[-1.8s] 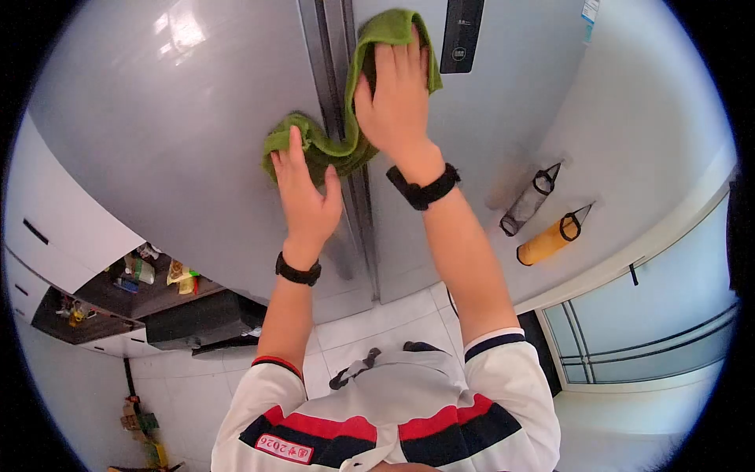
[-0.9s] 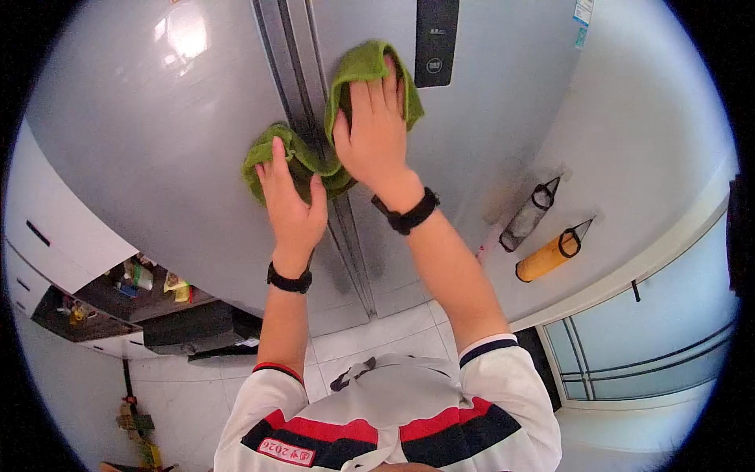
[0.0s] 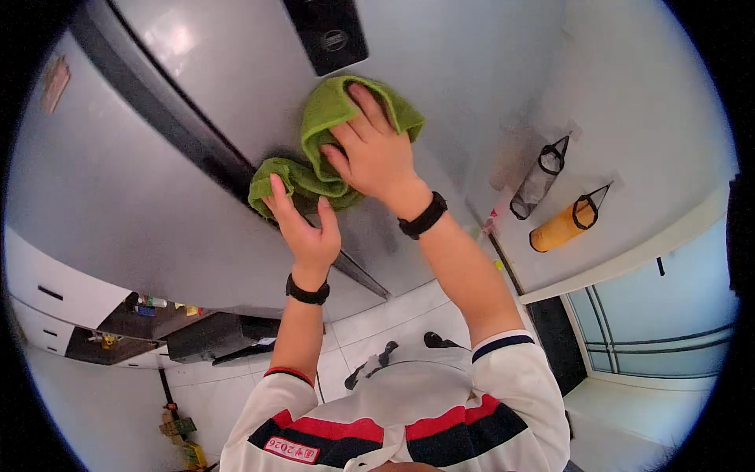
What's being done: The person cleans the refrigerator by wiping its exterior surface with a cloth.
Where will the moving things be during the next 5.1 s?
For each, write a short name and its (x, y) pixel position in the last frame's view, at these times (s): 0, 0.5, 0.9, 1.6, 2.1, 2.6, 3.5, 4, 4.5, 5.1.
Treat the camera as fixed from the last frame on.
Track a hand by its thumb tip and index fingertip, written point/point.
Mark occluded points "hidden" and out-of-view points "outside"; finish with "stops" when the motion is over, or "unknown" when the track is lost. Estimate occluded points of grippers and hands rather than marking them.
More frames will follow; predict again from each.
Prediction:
green cloth: (321, 147) (451, 121) (489, 130) (469, 200) (419, 174) (317, 171) (382, 235) (367, 171) (447, 185) (440, 148)
left hand: (323, 201)/(273, 176) (410, 159)/(373, 118) (456, 157)/(446, 115) (451, 218)/(450, 188) (378, 212)/(343, 189) (317, 222)/(274, 200) (362, 260)/(326, 239) (366, 230)/(320, 208) (407, 223)/(388, 193) (391, 187)/(343, 165)
right hand: (326, 148)/(331, 124) (457, 90)/(481, 61) (503, 105)/(525, 89) (477, 189)/(496, 181) (428, 154)/(457, 135) (307, 187)/(316, 163) (383, 231)/(394, 213) (367, 192)/(375, 169) (464, 164)/(487, 152) (457, 122)/(483, 102)

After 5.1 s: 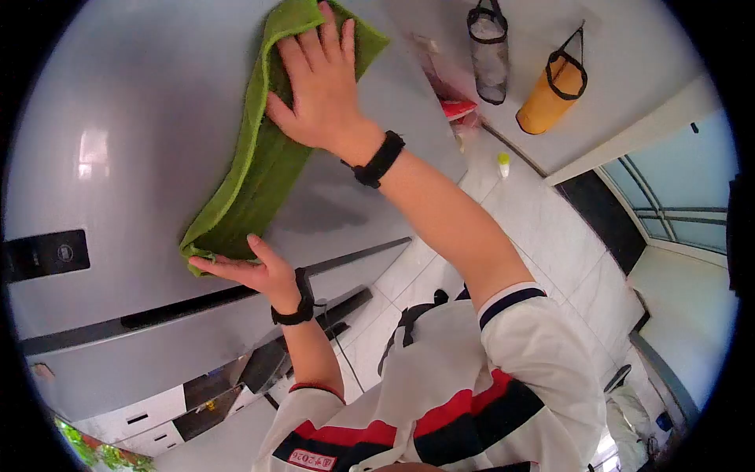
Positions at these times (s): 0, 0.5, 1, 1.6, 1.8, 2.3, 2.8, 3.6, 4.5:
green cloth: (264, 151) (338, 143) (312, 207) (268, 236) (316, 243) (317, 253) (247, 265) (300, 262) (322, 246)
left hand: (249, 233)/(188, 257) (308, 214)/(254, 212) (293, 259)/(243, 263) (263, 288)/(229, 281) (289, 278)/(256, 271) (301, 285)/(266, 276) (264, 305)/(220, 294) (297, 290)/(266, 273) (312, 283)/(268, 279)
right hand: (264, 99)/(276, 44) (362, 99)/(386, 70) (336, 164)/(358, 134) (270, 247)/(265, 223) (311, 234)/(320, 207) (322, 246)/(341, 221) (245, 275)/(248, 242) (303, 267)/(309, 246) (348, 219)/(365, 197)

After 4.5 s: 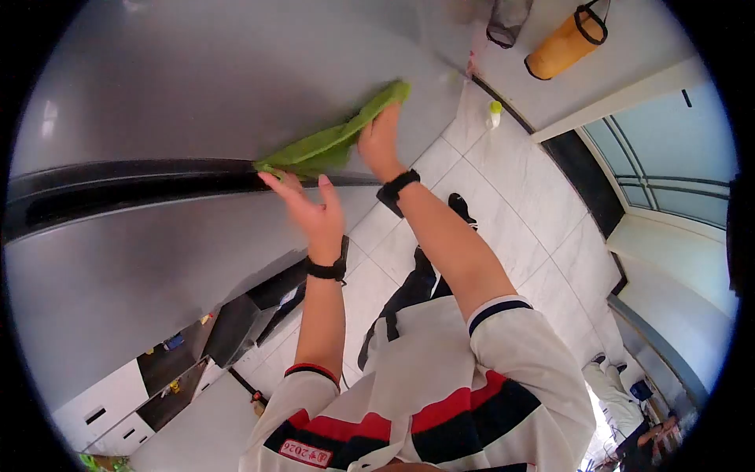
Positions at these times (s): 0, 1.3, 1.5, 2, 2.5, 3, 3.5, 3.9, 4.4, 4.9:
green cloth: (333, 139) (370, 87) (380, 68) (404, 42) (400, 62) (408, 65) (360, 126) (300, 143) (331, 157) (294, 156)
left hand: (322, 178)/(258, 174) (377, 88)/(337, 56) (379, 73)/(332, 44) (395, 63)/(364, 28) (400, 72)/(368, 40) (402, 86)/(382, 55) (365, 139)/(338, 109) (268, 192)/(208, 190) (314, 196)/(281, 174) (277, 212)/(226, 202)
right hand: (361, 118)/(382, 96) (386, 93)/(408, 81) (385, 72)/(413, 58) (416, 34)/(438, 26) (396, 64)/(422, 53) (419, 47)/(440, 45) (371, 122)/(386, 124) (299, 123)/(348, 88) (341, 139)/(368, 122) (294, 143)/(314, 110)

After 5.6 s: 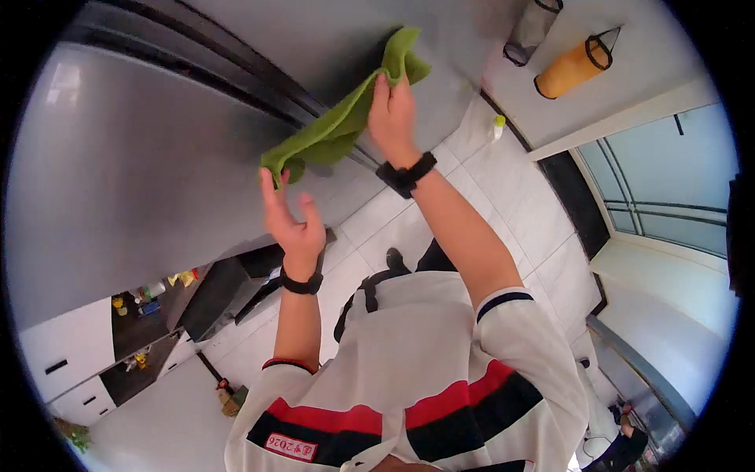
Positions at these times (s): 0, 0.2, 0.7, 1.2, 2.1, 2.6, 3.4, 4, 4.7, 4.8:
green cloth: (339, 123) (302, 132) (231, 134) (296, 118) (226, 177) (237, 195) (293, 159) (303, 160) (334, 143) (340, 129)
left hand: (305, 194)/(261, 170) (281, 203)/(232, 184) (205, 196)/(152, 198) (260, 168)/(253, 145) (193, 236)/(153, 241) (204, 239)/(174, 229) (254, 209)/(225, 193) (268, 199)/(242, 181) (312, 170)/(271, 148) (321, 155)/(270, 135)
right hand: (377, 80)/(387, 60) (314, 93)/(329, 55) (241, 55)/outside (301, 88)/(305, 52) (260, 130)/(261, 82) (281, 152)/(305, 116) (344, 110)/(355, 102) (335, 118)/(344, 107) (386, 134)/(394, 125) (391, 121)/(402, 108)

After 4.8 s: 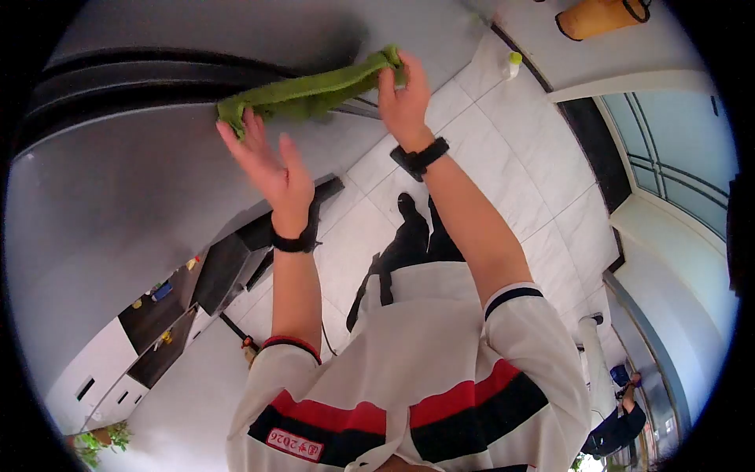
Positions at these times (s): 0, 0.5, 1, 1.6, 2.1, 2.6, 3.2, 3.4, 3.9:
green cloth: (309, 92) (325, 32) (367, 64) (364, 80) (210, 134) (248, 111) (88, 245) (76, 214) (72, 217)
left hand: (285, 134)/(217, 123) (314, 72)/(242, 70) (358, 96)/(314, 83) (317, 132)/(302, 117) (159, 180)/(131, 170) (211, 156)/(174, 142) (57, 272)/(35, 313) unknown
right hand: (379, 70)/(393, 53) (335, 24)/outside (375, 63)/(403, 30) (392, 55)/(397, 38) (300, 85)/(301, 64) (323, 88)/(316, 70) (160, 136)/(139, 115) (169, 140)/(147, 99) (156, 149)/(138, 87)

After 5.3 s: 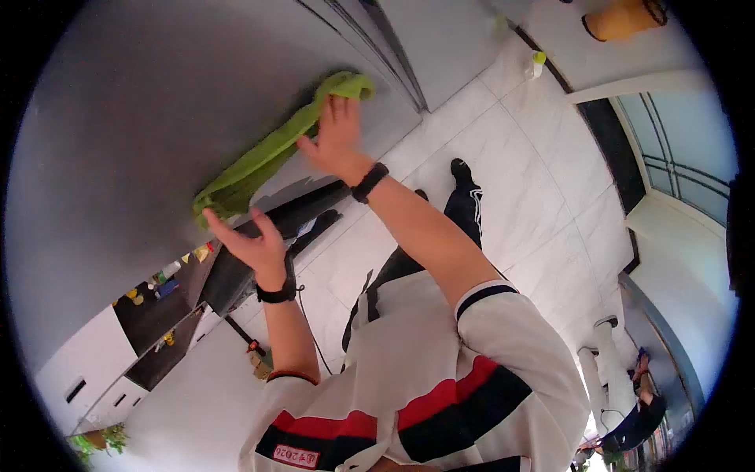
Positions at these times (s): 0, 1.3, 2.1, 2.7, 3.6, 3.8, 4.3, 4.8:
green cloth: (271, 151) (238, 159) (286, 178) (285, 176) (268, 165) (251, 173) (256, 191) (253, 189)
left hand: (255, 209)/(205, 207) (214, 242)/(184, 237) (263, 226)/(244, 211) (256, 227)/(230, 214) (247, 229)/(217, 222) (241, 231)/(211, 225) (233, 239)/(206, 231) (206, 262)/(176, 266)
right hand: (296, 137)/(323, 92) (245, 171)/(236, 114) (304, 169)/(339, 142) (305, 147)/(345, 119) (265, 192)/(278, 150) (260, 212)/(255, 174) (266, 201)/(262, 167) (294, 154)/(311, 138)

